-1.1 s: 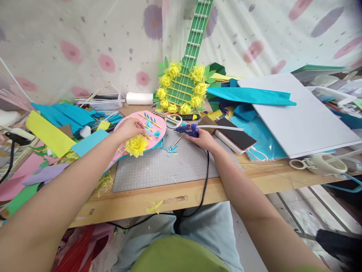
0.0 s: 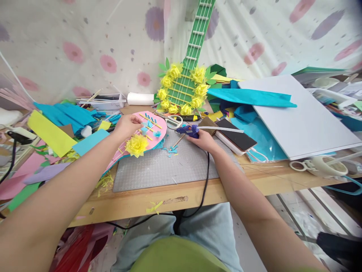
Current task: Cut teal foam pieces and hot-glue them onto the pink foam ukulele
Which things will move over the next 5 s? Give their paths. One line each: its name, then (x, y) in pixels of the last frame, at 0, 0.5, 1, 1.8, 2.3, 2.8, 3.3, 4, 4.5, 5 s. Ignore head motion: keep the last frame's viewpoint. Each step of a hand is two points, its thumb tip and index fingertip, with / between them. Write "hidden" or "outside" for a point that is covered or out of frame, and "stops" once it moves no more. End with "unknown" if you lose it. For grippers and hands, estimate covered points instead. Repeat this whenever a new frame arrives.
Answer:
blue hot glue gun: (189, 131) (189, 131) (189, 131) (190, 125) (182, 131) (181, 131) (184, 130) (194, 125) (194, 128) (192, 130)
small teal foam piece: hidden hidden (144, 128) (150, 127) (157, 130) (157, 130) (157, 128) (154, 126) (148, 122) (142, 120)
left hand: (145, 126)/(142, 125) (141, 130)/(144, 124) (146, 132)/(146, 128) (153, 127)/(151, 128) (157, 129)/(155, 130) (157, 129)/(156, 130) (159, 130)/(157, 130) (153, 125)/(155, 126) (149, 122)/(150, 123) (140, 121)/(139, 120)
right hand: (187, 137)/(189, 135) (187, 137)/(189, 135) (187, 137)/(190, 136) (184, 130)/(186, 135) (177, 137)/(177, 135) (177, 137)/(177, 134) (180, 135)/(180, 131) (188, 129)/(190, 128) (188, 131)/(190, 129) (187, 133)/(192, 135)

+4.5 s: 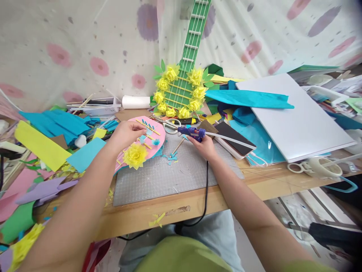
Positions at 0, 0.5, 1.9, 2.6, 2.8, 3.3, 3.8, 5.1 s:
small teal foam piece: (146, 131) (140, 130) (154, 140) (163, 151) (160, 151) (158, 149) (157, 148) (158, 143)
left hand: (148, 132)/(148, 132) (138, 131)/(137, 129) (156, 144)/(153, 144) (130, 148)/(125, 145) (127, 148)/(123, 144) (130, 147)/(127, 145) (129, 148)/(126, 146) (157, 145)/(155, 125)
right hand: (187, 137)/(189, 134) (186, 139)/(191, 140) (157, 146)/(159, 145) (164, 151)/(167, 150) (162, 151)/(166, 148) (159, 148)/(164, 146) (158, 146)/(162, 145) (166, 148)/(166, 143)

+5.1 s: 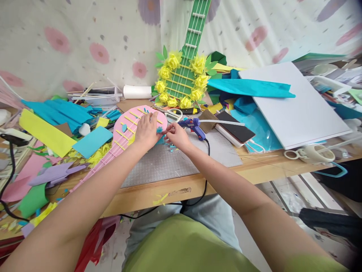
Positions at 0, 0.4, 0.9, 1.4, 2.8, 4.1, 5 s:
blue hot glue gun: (192, 125) (192, 125) (192, 125) (192, 125) (189, 124) (176, 122) (190, 114)
left hand: (159, 132)/(157, 113) (159, 132)/(159, 112) (155, 131)/(154, 110) (136, 122)/(135, 117) (149, 127)/(147, 125) (153, 130)/(150, 130) (154, 129)/(151, 127)
right hand: (168, 136)/(168, 130) (167, 134)/(167, 129) (167, 131)/(169, 127) (170, 135)/(172, 134) (187, 128)/(191, 129) (171, 128)/(180, 134) (185, 119)/(187, 126)

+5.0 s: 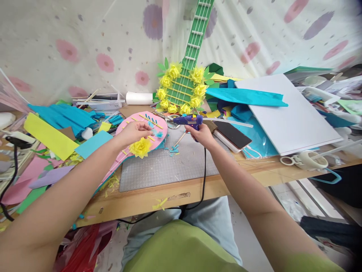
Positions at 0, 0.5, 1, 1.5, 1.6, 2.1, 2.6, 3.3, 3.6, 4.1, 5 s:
blue hot glue gun: (189, 121) (188, 129) (193, 130) stops
small teal foam piece: (154, 132) (150, 131) (161, 129) (166, 126) (167, 126) (168, 127) (152, 122) (155, 128) (156, 131) (158, 134) (162, 133)
left hand: (155, 134)/(153, 132) (151, 135)/(148, 131) (163, 126)/(156, 127) (167, 129)/(160, 130) (169, 128)/(162, 129) (168, 129)/(159, 130) (158, 125)/(159, 119) (159, 134)/(159, 134) (158, 133)/(159, 134) (161, 135)/(161, 135) (158, 135)/(158, 134)
right hand: (185, 125)/(187, 132) (184, 133)/(189, 134) (175, 135)/(177, 135) (168, 129)/(170, 129) (169, 127)/(171, 128) (167, 129)/(170, 129) (172, 138)/(176, 137) (169, 138)/(169, 138) (168, 137)/(168, 138) (168, 138)/(169, 138) (164, 139)/(165, 137)

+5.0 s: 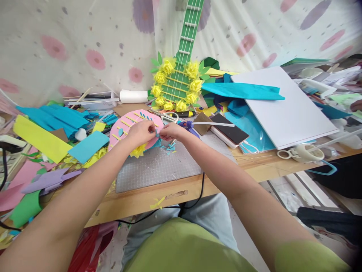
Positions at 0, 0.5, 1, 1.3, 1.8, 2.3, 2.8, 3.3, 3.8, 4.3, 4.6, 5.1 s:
left hand: (153, 133)/(153, 133) (154, 131)/(153, 131) (143, 123)/(142, 124) (142, 124)/(142, 124) (143, 124)/(143, 125) (146, 127)/(146, 126) (157, 135)/(158, 126) (159, 134)/(161, 123) (153, 127)/(152, 109) (135, 126)/(131, 130) (141, 130)/(138, 125) (143, 129)/(140, 126)
right hand: (160, 137)/(160, 135) (159, 134)/(160, 135) (165, 135)/(159, 131) (164, 137)/(158, 131) (163, 137)/(158, 131) (159, 137)/(156, 130) (161, 136)/(157, 129) (162, 138)/(158, 128) (165, 137)/(161, 127) (186, 145)/(189, 146) (190, 135)/(195, 133) (182, 131)/(186, 126)

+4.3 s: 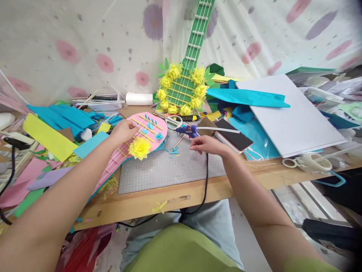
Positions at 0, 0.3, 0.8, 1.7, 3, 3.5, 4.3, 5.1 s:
blue hot glue gun: (189, 131) (189, 131) (189, 130) (188, 130) (171, 127) stops
small teal foam piece: (145, 131) (145, 131) (145, 131) (143, 130) (149, 128) stops
left hand: (140, 128)/(136, 132) (146, 132)/(143, 127) (147, 131)/(144, 128) (144, 127)/(141, 127) (148, 129)/(146, 122) (148, 129)/(141, 121) stops
right hand: (190, 149)/(193, 150) (194, 139)/(198, 137) (186, 135)/(190, 130) (185, 136)/(189, 134) (167, 134)/(168, 129) stops

